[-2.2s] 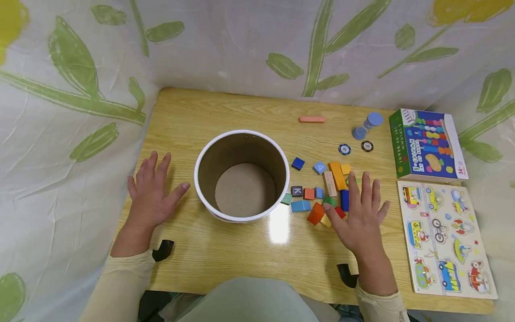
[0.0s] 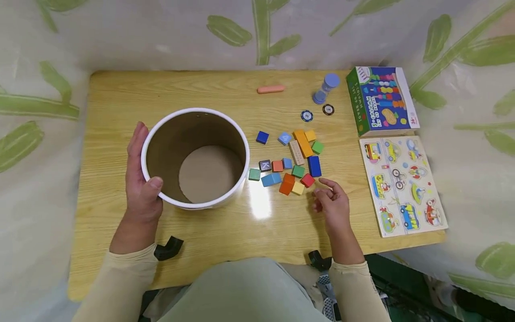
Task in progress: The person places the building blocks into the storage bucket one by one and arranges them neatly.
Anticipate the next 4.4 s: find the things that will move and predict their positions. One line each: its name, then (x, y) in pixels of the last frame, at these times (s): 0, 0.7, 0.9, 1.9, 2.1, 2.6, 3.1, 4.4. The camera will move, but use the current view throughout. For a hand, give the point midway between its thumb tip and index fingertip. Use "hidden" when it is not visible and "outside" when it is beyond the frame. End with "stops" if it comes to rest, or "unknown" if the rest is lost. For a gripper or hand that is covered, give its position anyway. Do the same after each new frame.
red square block: (307, 181) (308, 179) (308, 179) (234, 148) (217, 154) (208, 168) stops
right hand: (311, 183) (302, 181) (302, 182) (235, 152) (220, 153) (265, 151) (282, 152) (311, 172)

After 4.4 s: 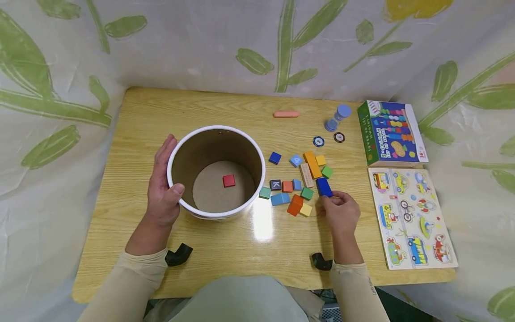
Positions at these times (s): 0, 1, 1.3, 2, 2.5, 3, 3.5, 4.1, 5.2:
dark blue rectangular block: (323, 187) (269, 163) (239, 165) (222, 190) stops
yellow square block: (306, 210) hidden hidden (305, 209) (304, 208) (304, 208) (312, 202) (275, 179) (231, 190)
right hand: (319, 193) (277, 174) (266, 167) (306, 203) (300, 208) (299, 210) (306, 203) (273, 181) (291, 196)

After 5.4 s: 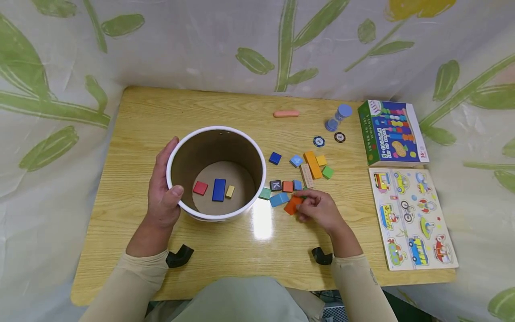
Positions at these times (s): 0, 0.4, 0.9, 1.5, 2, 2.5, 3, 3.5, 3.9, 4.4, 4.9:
red-orange rectangular block: (293, 205) (293, 208) (293, 210) (292, 211) (292, 210) (290, 179) (233, 168) (207, 205) stops
right hand: (289, 200) (287, 206) (287, 208) (284, 209) (285, 205) (282, 177) (233, 167) (290, 174) (304, 194) (301, 197) (303, 193)

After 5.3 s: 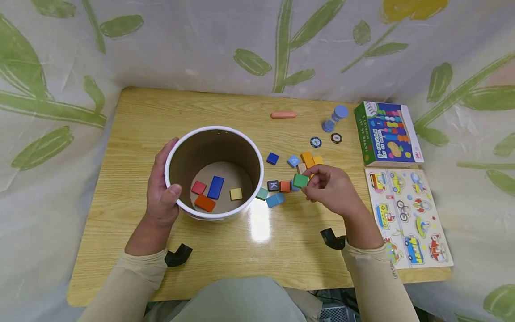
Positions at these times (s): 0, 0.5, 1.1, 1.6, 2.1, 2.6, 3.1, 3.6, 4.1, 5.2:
green square block: (300, 181) (276, 170) (228, 170) (227, 189) stops
small light blue block: (294, 188) (294, 188) (294, 188) (294, 188) (295, 184) (294, 185) (291, 187) (298, 179) (283, 167) (215, 209)
right hand: (296, 182) (273, 174) (229, 173) (275, 161) (289, 184) (287, 187) (285, 190) (291, 182) (278, 170) (280, 179)

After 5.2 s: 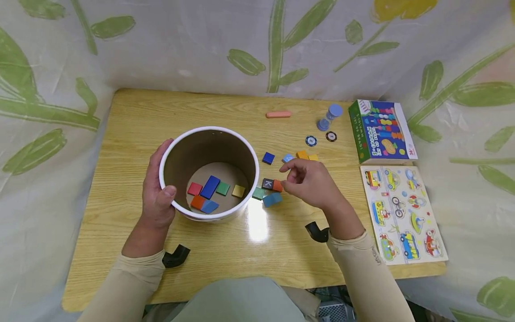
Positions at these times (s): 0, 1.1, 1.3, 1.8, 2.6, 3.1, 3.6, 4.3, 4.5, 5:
light blue rectangular block: (272, 199) (273, 198) (276, 194) (281, 173) (211, 201) stops
small orange cube: (278, 185) (278, 185) (278, 185) (278, 185) (278, 185) (278, 185) (279, 184) (283, 165) (273, 164) (241, 180)
right hand: (275, 178) (271, 198) (276, 194) (281, 176) (265, 165) (276, 178) (272, 184) (278, 167) (269, 167) (243, 175)

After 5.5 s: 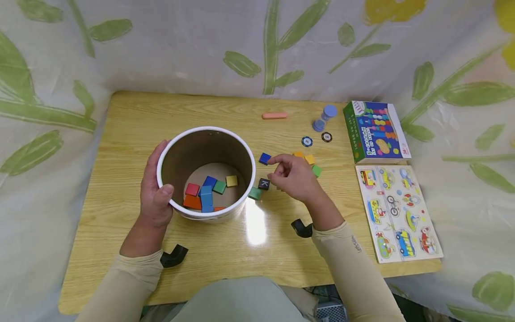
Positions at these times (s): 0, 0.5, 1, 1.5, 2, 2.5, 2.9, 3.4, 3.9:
black letter K block: (264, 183) (264, 183) (268, 181) (275, 162) (247, 163) (232, 198) stops
right hand: (262, 171) (259, 184) (263, 183) (270, 165) (245, 168) (281, 154) (296, 171) (258, 193) (253, 193)

